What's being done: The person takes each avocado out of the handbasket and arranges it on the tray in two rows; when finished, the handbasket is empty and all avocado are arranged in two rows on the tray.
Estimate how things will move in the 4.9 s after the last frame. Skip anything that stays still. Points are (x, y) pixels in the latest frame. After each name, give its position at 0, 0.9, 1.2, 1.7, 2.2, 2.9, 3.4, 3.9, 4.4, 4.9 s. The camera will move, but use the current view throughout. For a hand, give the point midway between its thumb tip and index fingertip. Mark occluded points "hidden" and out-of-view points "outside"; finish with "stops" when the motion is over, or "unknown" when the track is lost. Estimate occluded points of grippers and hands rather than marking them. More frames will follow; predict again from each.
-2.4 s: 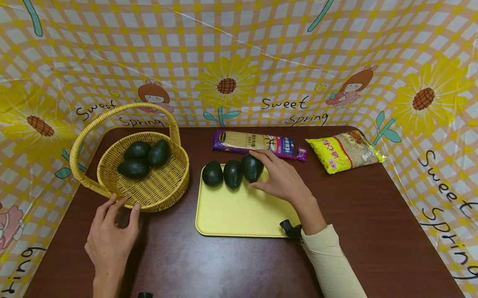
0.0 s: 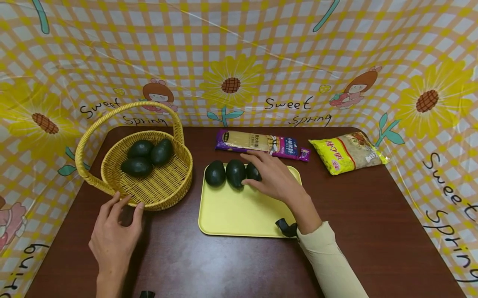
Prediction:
dark green avocado: (162, 152) (162, 152) (162, 152) (162, 152) (162, 152) (162, 152) (159, 154) (161, 156) (163, 161) (163, 164)
right hand: (254, 168) (219, 165) (209, 164) (196, 164) (187, 161) (178, 155) (172, 153) (172, 157) (174, 163) (173, 166)

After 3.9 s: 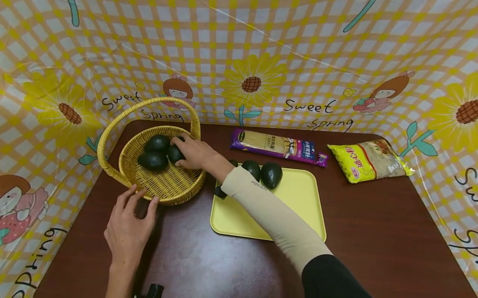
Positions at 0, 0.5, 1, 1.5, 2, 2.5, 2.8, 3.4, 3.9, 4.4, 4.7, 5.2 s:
dark green avocado: (177, 152) (179, 157) (179, 160) (179, 161) (184, 162) (189, 164) (193, 166) (199, 172) (205, 177) (210, 185) (214, 191) (217, 199)
right hand: (187, 154) (189, 159) (188, 162) (188, 163) (193, 163) (198, 165) (201, 167) (207, 172) (213, 177) (219, 186) (222, 192) (226, 201)

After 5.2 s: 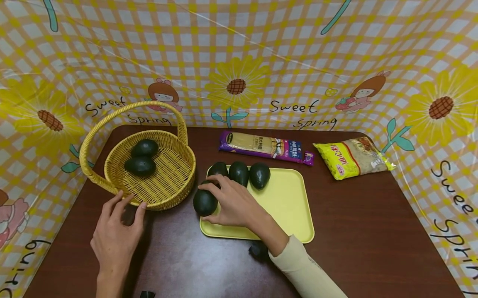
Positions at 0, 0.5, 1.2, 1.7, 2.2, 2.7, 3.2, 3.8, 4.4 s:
dark green avocado: (205, 201) (208, 207) (211, 209) stops
right hand: (215, 202) (217, 208) (221, 211) (220, 211) (222, 212) (222, 213) (209, 204) (191, 189) (181, 181)

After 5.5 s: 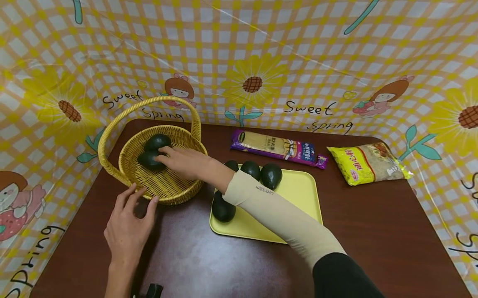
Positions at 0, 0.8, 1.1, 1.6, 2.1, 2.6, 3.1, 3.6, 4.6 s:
dark green avocado: (152, 161) (152, 161) (154, 161) (160, 169) (163, 174) (168, 175) (173, 175) (175, 173) (190, 167)
right hand: (178, 164) (169, 164) (169, 165) (173, 173) (174, 178) (178, 180) (183, 179) (185, 178) (197, 168)

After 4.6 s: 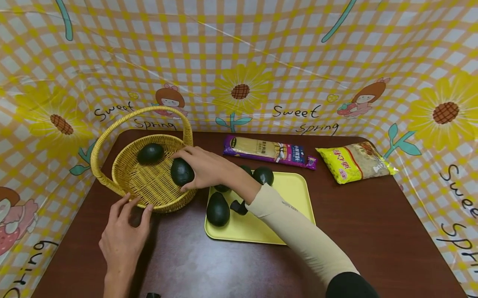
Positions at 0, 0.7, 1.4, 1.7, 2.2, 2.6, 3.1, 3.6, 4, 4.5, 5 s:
dark green avocado: (182, 172) (193, 176) (200, 181) (202, 184) (209, 188) (213, 190) (220, 191) (229, 194) (235, 198) (241, 206) (241, 214)
right hand: (190, 173) (200, 178) (207, 183) (209, 185) (216, 189) (220, 192) (227, 193) (237, 196) (243, 199) (248, 208) (249, 216)

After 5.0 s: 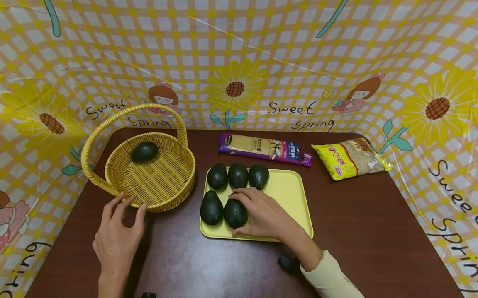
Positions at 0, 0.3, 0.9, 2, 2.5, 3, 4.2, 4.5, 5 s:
right hand: (244, 214) (244, 217) (243, 218) (233, 196) (215, 184) (201, 173) (166, 158) (163, 156) (158, 155)

